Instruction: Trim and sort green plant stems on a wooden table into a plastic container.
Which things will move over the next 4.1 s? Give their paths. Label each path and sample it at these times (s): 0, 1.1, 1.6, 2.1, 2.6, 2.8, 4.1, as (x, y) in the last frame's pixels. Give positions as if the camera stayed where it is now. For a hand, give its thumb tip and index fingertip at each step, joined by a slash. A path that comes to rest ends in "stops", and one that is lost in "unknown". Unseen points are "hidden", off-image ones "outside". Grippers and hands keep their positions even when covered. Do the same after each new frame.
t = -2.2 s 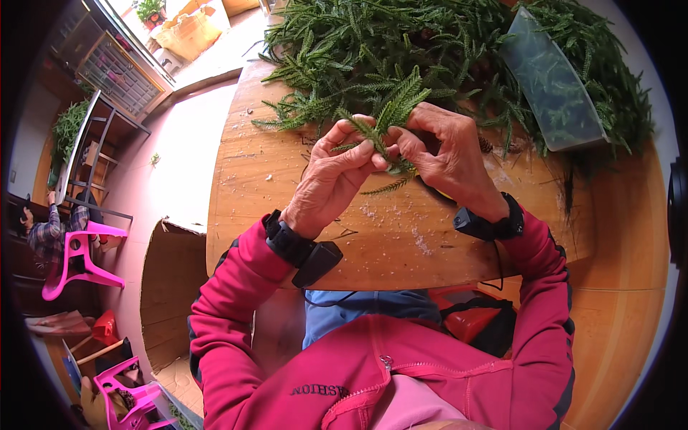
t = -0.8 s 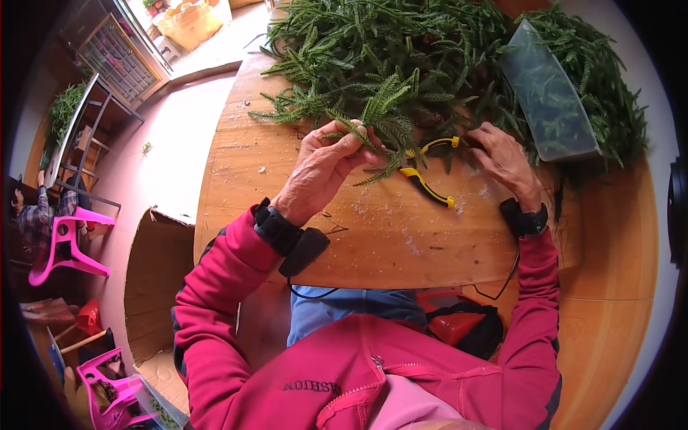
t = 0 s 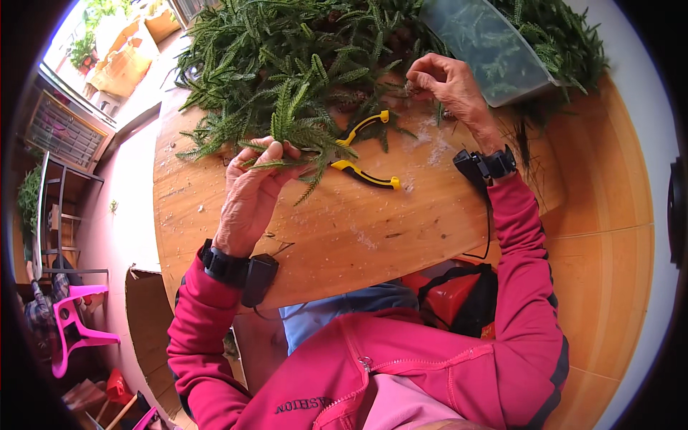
green pine sprig: (297, 133) (304, 129) (304, 126) (309, 131) (310, 135) (300, 132) (297, 149)
small brown pine cone: (413, 88) (338, 133) (337, 132) (335, 137) (321, 142) (310, 136) hidden
left hand: (269, 148)/(276, 142) (283, 148)/(293, 136) (288, 150)/(293, 138) (291, 154)/(302, 142) (297, 152)/(309, 145) (283, 144)/(296, 137) (291, 142)/(298, 145)
right hand: (411, 75)/(407, 73) (352, 131)/(361, 133) (354, 130)/(364, 133) (350, 138)/(360, 138) (351, 135)/(335, 127) (335, 130)/(318, 123) (299, 128)/(291, 122)

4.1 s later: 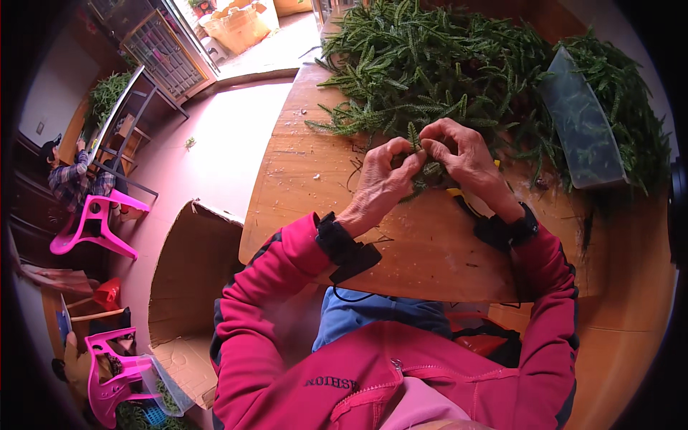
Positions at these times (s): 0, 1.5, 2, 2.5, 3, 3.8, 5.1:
green pine sprig: (421, 163) (433, 177) (436, 178) (431, 178) (430, 180) (427, 189) (420, 197)
small brown pine cone: hidden (428, 190) (427, 190) (424, 185) (418, 190) (417, 211) (412, 209)
left hand: (421, 155)/(423, 160) (430, 163)/(426, 171) (431, 167)/(425, 172) (425, 165)/(417, 170) (419, 159)/(422, 163) (427, 174)/(420, 181) (421, 179)/(406, 187)
right hand: (429, 147)/(424, 140) (443, 159)/(434, 156) (442, 157)/(439, 155) (437, 157)/(433, 159) (438, 159)/(430, 148) (432, 167)/(443, 174) (433, 179)/(441, 186)

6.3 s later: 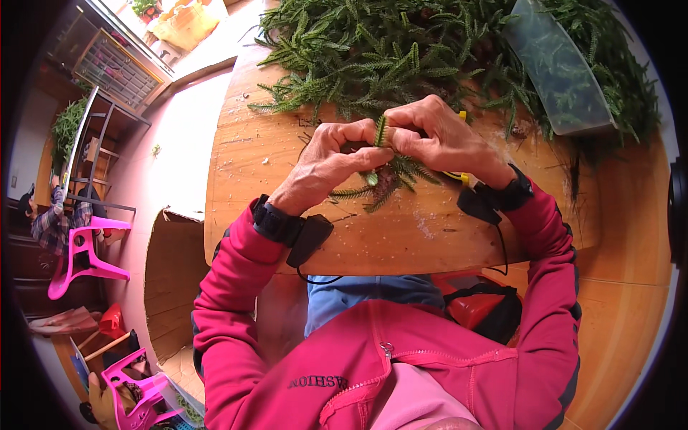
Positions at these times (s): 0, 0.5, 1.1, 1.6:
green pine sprig: (389, 168) (378, 150) (384, 158) (383, 141)
small brown pine cone: (382, 184) (365, 166) (373, 169) (371, 158)
left hand: (383, 155)/(383, 155) (363, 130)/(368, 133) (385, 139)/(378, 150) (366, 131)/(375, 129)
right hand: (390, 143)/(399, 141) (386, 129)/(379, 114) (393, 138)/(411, 136) (426, 154)/(423, 126)

